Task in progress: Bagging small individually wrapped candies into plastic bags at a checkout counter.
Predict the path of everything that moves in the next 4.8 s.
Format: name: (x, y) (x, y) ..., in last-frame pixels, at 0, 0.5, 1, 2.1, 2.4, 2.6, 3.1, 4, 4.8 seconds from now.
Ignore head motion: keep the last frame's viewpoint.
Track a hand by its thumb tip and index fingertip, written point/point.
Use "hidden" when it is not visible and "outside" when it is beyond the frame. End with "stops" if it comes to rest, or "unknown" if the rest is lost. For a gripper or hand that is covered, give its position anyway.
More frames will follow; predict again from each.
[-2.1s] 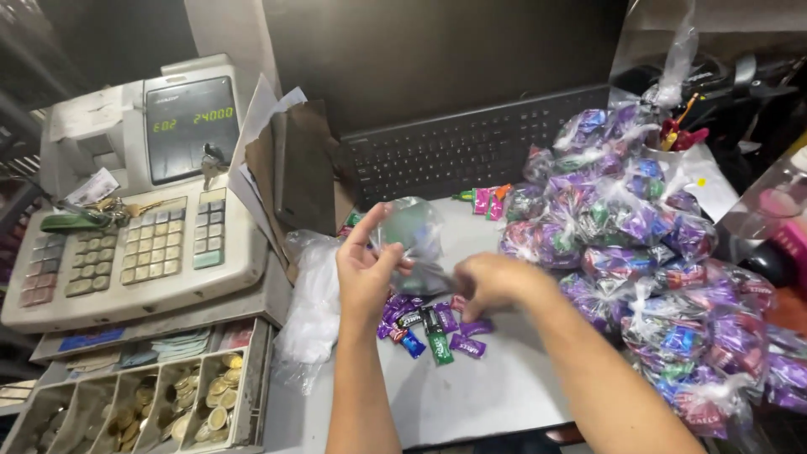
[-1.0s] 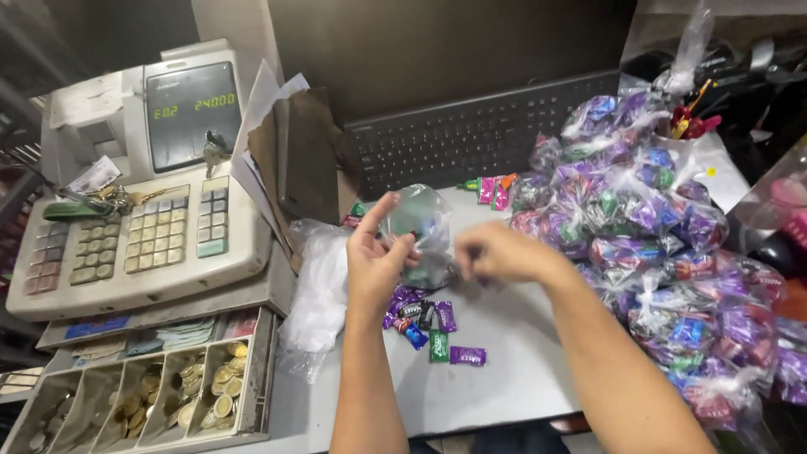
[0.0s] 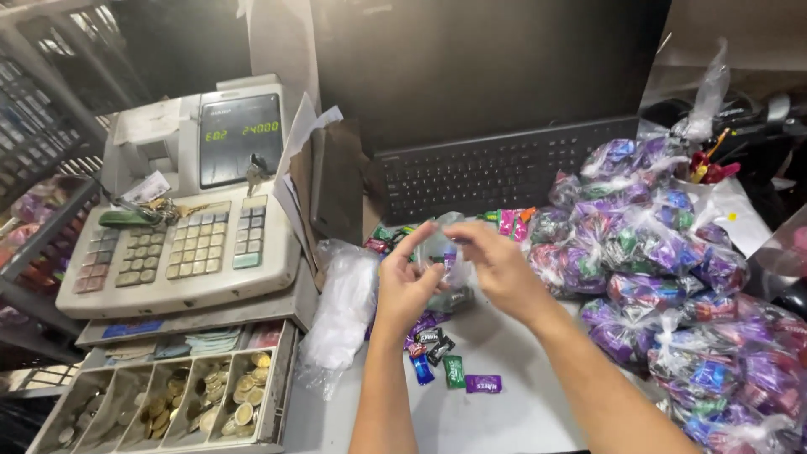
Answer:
clear plastic bag of candies: (445, 262) (432, 258) (435, 259) (412, 264) (415, 273) (394, 298) (422, 332) (405, 338) (440, 316)
purple wrapped candy: (483, 383) (479, 372) (435, 267) hidden hidden hidden hidden hidden hidden
left hand: (440, 267)/(429, 221) (421, 256)/(400, 217) (427, 258)/(405, 215) (407, 258)/(381, 211) (388, 274)/(361, 222) (387, 286)/(361, 234) (380, 314)/(375, 256) (429, 343)/(449, 335) (463, 362)/(447, 380)
right hand: (466, 247)/(442, 232) (476, 386)/(469, 366) (445, 268)/(454, 264) (478, 228)/(471, 214) (463, 257)/(457, 249) (450, 335)/(448, 323) (417, 314)/(404, 310) (490, 366)/(448, 349) (497, 403)/(483, 392)

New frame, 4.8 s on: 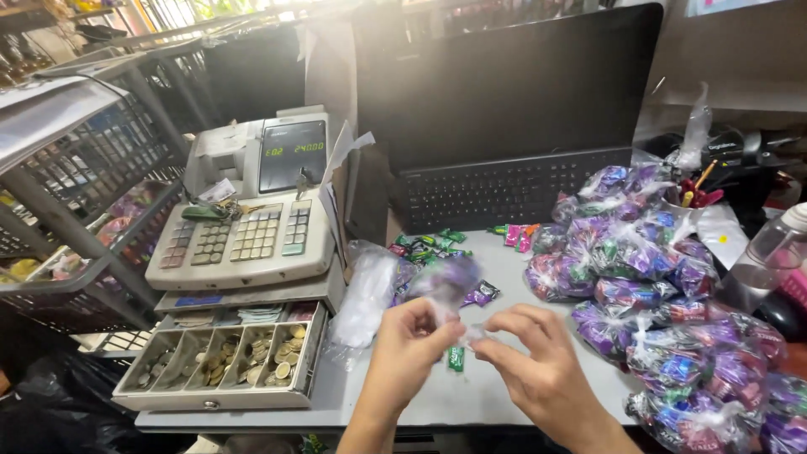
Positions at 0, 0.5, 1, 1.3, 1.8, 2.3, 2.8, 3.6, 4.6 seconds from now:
clear plastic bag of candies: (448, 286) (492, 358) (490, 367) (479, 340) (471, 388) (445, 382) (446, 377) outside hidden
knotted bag of mixed candies: (784, 410) (784, 410) (784, 410) (784, 410) (784, 410) (784, 410) (784, 410) (784, 410) (758, 353)
left hand: (464, 326)/(451, 337) (486, 349)/(498, 328) (462, 340)/(472, 329) (464, 337)/(459, 344) (471, 355)/(451, 354) (417, 321)/(441, 328) (402, 341)/(413, 337) outside (739, 445)/(718, 363)
right hand: (487, 350)/(477, 342) (504, 325)/(499, 328) (488, 353)/(517, 345) (479, 339)/(495, 340) (467, 343)/(463, 344) (479, 417)/(437, 369) (444, 400)/(450, 372) outside (762, 369)/(761, 343)

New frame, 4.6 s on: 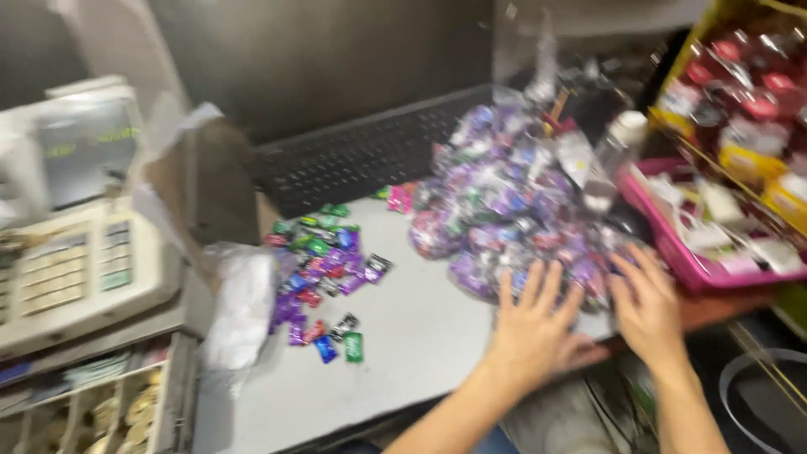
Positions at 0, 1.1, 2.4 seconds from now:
knotted bag of mixed candies: (612, 267) (583, 294) (583, 294)
left hand: (603, 354)/(581, 287) (339, 326)/(333, 308) (261, 349)/(258, 331)
right hand: (616, 279)/(613, 257) (321, 310)/(310, 307) (264, 327)/(264, 334)

